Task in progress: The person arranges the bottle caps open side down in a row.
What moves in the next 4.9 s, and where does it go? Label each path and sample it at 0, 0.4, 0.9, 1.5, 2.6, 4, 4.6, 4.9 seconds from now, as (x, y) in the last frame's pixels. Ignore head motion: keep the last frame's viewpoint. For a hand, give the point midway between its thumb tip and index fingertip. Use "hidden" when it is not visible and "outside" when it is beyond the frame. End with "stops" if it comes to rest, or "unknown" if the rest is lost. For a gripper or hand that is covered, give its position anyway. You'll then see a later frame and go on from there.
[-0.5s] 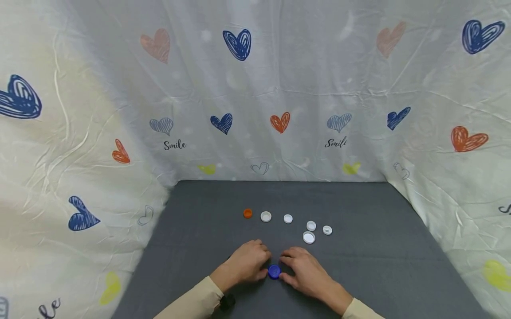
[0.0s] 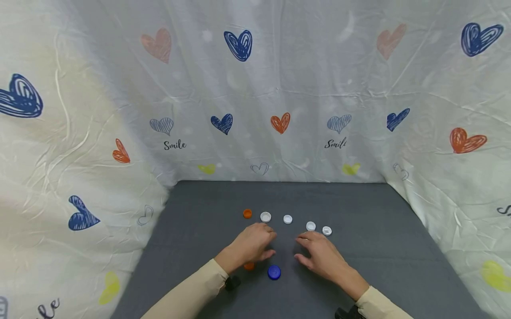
large white bottle cap: (308, 238) (308, 238) (308, 238) (308, 238) (308, 238) (302, 232) (292, 231) (288, 233)
left hand: (272, 247) (283, 239) (294, 233) (299, 237) (301, 239) (297, 234) (288, 233) (283, 234)
right hand: (294, 248) (310, 234) (316, 234) (315, 236) (311, 239) (304, 234) (295, 234) (290, 236)

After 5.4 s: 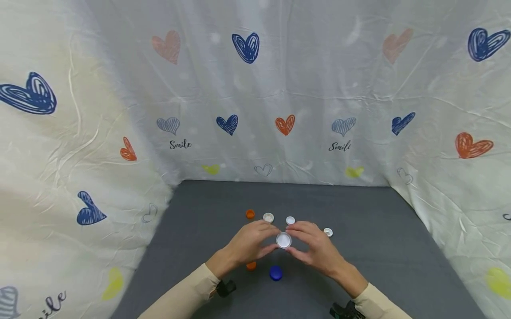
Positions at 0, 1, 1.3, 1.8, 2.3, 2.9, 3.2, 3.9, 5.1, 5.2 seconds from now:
large white bottle cap: (283, 240) (283, 242) (283, 241) (280, 235) (282, 238) (285, 239) (286, 239) (300, 257) (301, 274) (300, 274)
left hand: (278, 242) (277, 243) (277, 241) (276, 238) (278, 241) (278, 238) (281, 241) (296, 257) (292, 275) (292, 271)
right hand: (285, 243) (283, 244) (284, 242) (286, 240) (284, 239) (286, 240) (287, 241) (301, 259) (302, 274) (303, 271)

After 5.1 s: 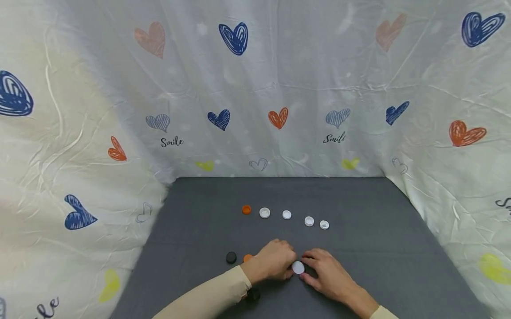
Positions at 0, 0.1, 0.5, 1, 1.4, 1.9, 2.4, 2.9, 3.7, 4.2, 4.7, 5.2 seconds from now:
left hand: (289, 269) (289, 265) (287, 244) (274, 223) (257, 218) (244, 215) (236, 212) (238, 211) (241, 212) (241, 211) (243, 207) (245, 207)
right hand: (299, 268) (300, 265) (304, 246) (292, 229) (277, 221) (266, 215) (253, 211) (248, 210) (247, 210) (247, 210) (248, 208) (249, 206)

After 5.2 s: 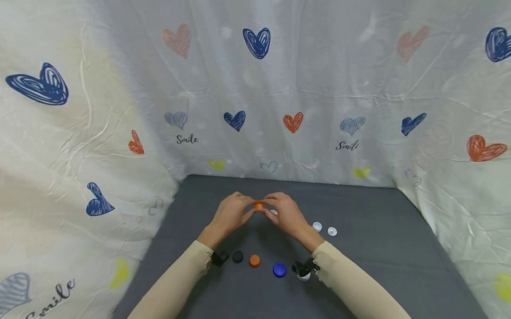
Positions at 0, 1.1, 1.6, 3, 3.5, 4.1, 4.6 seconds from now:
orange bottle cap: (259, 206) (270, 229) (271, 232) (269, 231) (272, 232) (260, 226) (246, 229)
left hand: (255, 207) (264, 231) (265, 233) (265, 234) (266, 232) (256, 230) (243, 232)
right hand: (260, 207) (270, 231) (270, 234) (271, 235) (272, 234) (259, 230) (246, 233)

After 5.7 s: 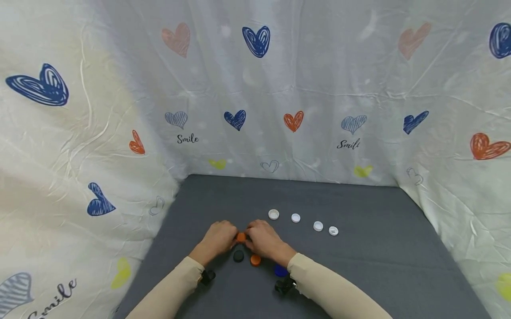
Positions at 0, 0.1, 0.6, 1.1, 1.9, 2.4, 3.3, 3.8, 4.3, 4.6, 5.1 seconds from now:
left hand: (233, 241) (232, 238) (247, 217) (260, 209) (269, 212) (267, 217) (270, 211) (271, 212) (271, 212) (270, 216) (269, 224)
right hand: (243, 239) (245, 236) (264, 215) (276, 210) (277, 214) (276, 216) (276, 213) (277, 212) (278, 214) (278, 217) (276, 224)

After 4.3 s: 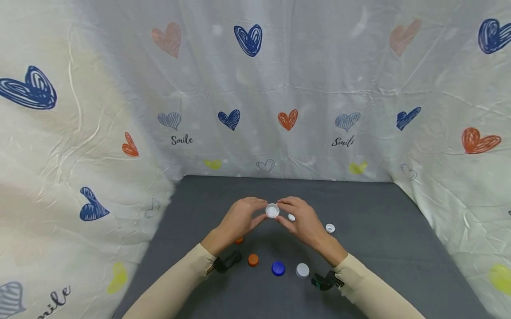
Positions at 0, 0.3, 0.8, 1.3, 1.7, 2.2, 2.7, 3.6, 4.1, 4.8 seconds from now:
white bottle cap: (272, 211) (272, 213) (271, 222) (274, 221) (274, 222) (271, 218) (273, 225) (273, 222) (264, 225) (256, 237)
left hand: (267, 212) (266, 216) (266, 224) (266, 223) (268, 223) (266, 221) (268, 227) (268, 225) (260, 227) (250, 239)
right hand: (274, 213) (274, 216) (272, 224) (275, 223) (274, 225) (279, 221) (276, 226) (276, 225) (265, 227) (258, 239)

